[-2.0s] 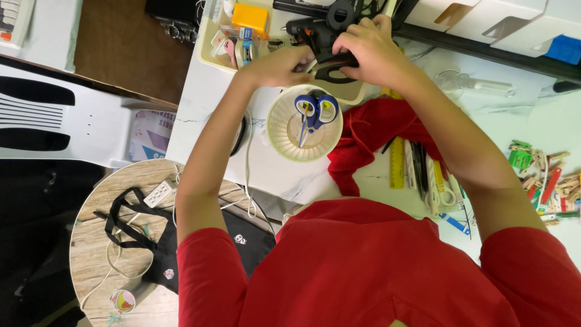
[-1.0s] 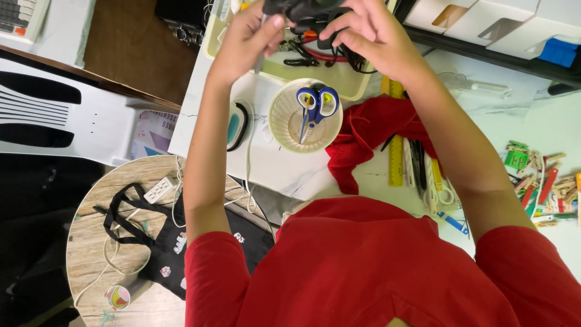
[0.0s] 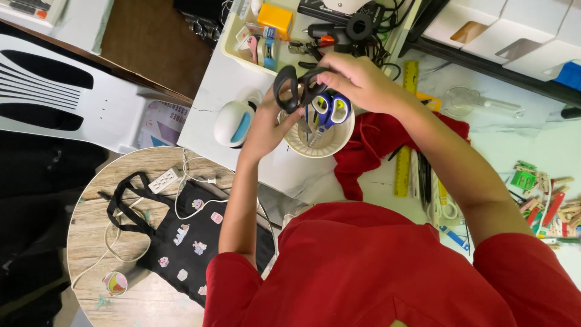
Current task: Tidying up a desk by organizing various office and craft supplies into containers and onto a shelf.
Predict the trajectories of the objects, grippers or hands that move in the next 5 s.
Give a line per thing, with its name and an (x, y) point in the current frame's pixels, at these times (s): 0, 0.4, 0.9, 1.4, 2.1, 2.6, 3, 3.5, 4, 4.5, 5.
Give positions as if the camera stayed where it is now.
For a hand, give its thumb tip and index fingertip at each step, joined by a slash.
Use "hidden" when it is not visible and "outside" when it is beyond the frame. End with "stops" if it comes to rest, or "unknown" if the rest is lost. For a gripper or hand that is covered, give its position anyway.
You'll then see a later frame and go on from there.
black-handled scissors: (300, 94) (299, 79) stops
white and black corner cutter: (334, 6) (334, 6) (334, 6) outside outside outside (345, 45) (338, 145) (339, 173) (351, 195) (341, 183)
red cloth: (374, 144) (374, 144) (374, 144) (374, 144) (374, 144) (374, 144) (374, 144) (418, 123) (382, 103) (392, 113) (389, 106)
left hand: (304, 114)/(301, 91) (292, 98)/(289, 73) (286, 87)/(289, 57) outside outside outside (286, 27)/(320, 31) (295, 157)/(317, 142) (297, 184)/(314, 162) (307, 197)/(326, 176) (299, 190)/(316, 167)
right hand: (321, 80)/(322, 76) (315, 72)/(308, 62) (333, 45)/(319, 27) outside outside (356, 11)/outside (383, 67)/(378, 56) (385, 122)/(390, 109) (400, 130)/(398, 115) (363, 171)/(359, 155) (361, 165)/(358, 127)

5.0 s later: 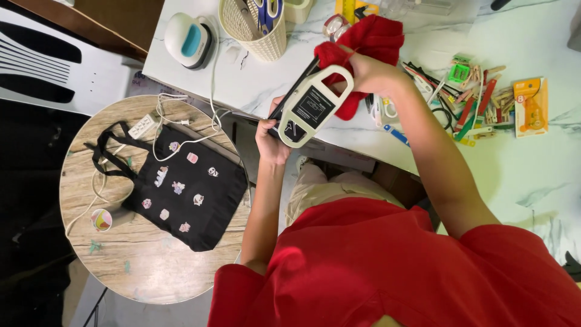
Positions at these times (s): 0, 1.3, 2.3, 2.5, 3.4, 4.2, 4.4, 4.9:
white and black corner cutter: (311, 106) (301, 102) (305, 90) (304, 73) (309, 97) (315, 62) (321, 56) (327, 62)
red cloth: (365, 47) (353, 47) (369, 48) (368, 51) (349, 48) (356, 72) (357, 65) (363, 68)
left hand: (271, 119)/(286, 96) (266, 121)/(278, 97) (277, 116)/(295, 93) (278, 104)/(295, 81) (287, 100)/(295, 85) (292, 84)/(309, 73) (294, 84)/(316, 77) (307, 96)/(316, 82)
right hand: (331, 89)/(325, 50) (344, 55)/(339, 36) (342, 49)/(333, 29) (356, 55)/(349, 33) (302, 77)/(289, 40) (327, 135)/(322, 118) (316, 115)/(315, 103) (334, 133)/(336, 107)

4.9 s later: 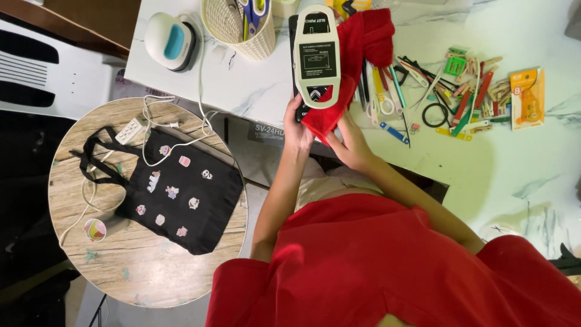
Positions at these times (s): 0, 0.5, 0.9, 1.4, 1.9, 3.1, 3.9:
white and black corner cutter: (317, 60) (334, 72) (329, 59) (411, 29) outside outside outside
red cloth: (354, 64) (379, 69) (377, 89) (350, 100) stops
left hand: (298, 96)/(306, 81) (330, 98)/(330, 80) (334, 87)/(335, 72) (399, 61)/(399, 32) (506, 35)/outside outside outside
right hand: (328, 132)/(327, 106) (369, 105)/(363, 81) (381, 99)/(376, 83) (401, 104)/(462, 24) (571, 27)/outside outside outside

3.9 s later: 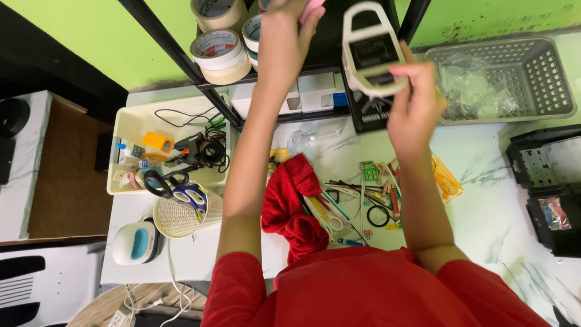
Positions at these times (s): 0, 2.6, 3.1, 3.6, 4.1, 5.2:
white and black corner cutter: (373, 64) (380, 22) (380, 22) (380, 22) (380, 22) hidden
pink tape dispenser: (311, 8) hidden hidden (311, 29) (311, 61) hidden
stack of white and green tape rolls: (253, 38) (289, 43) (288, 45) (287, 47) (271, 73) hidden
left hand: (322, 11)/outside (303, 48)/(284, 27) (302, 50)/(282, 35) (291, 55)/(284, 32) (273, 130)/(270, 113) (194, 260)/(189, 255)

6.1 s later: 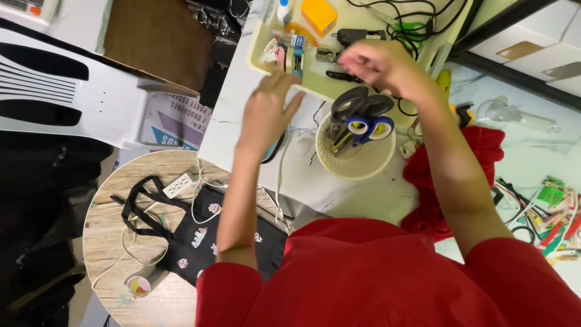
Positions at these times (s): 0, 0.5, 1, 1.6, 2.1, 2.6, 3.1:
pink and white hole punch: (276, 55) (285, 61) (291, 58) (328, 36) (402, 24) (448, 100) (463, 125)
blue corner punch: (296, 62) (303, 71) (312, 75) (395, 52) (523, 105) outside outside
left hand: (300, 92)/(296, 80) (273, 69)/(282, 44) (282, 61)/(286, 42) (323, 42)/(317, 13) (429, 58)/(429, 26) (485, 145)/(477, 114) (496, 158)/(489, 132)
right hand: (351, 69)/(343, 64) (318, 80)/(300, 61) (315, 84)/(316, 64) (407, 51)/(405, 31) (530, 114)/(522, 71) outside (536, 201)/outside

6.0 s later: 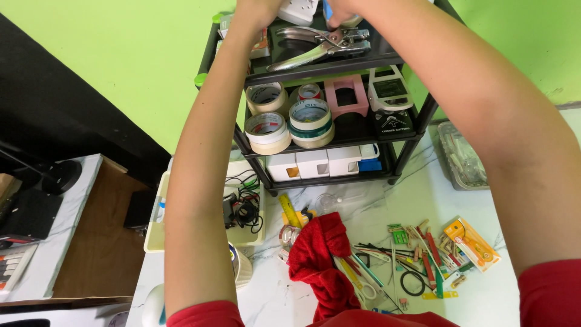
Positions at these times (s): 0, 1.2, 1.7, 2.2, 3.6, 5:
clear box of colored pins: (170, 221) (170, 221) (170, 221) (170, 221) (170, 221) (153, 221)

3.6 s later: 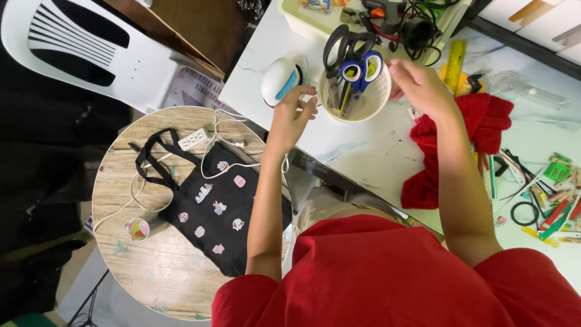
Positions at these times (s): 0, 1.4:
clear box of colored pins: (317, 5) outside
left hand: (317, 100)/(314, 94) outside
right hand: (389, 73)/(382, 70) outside

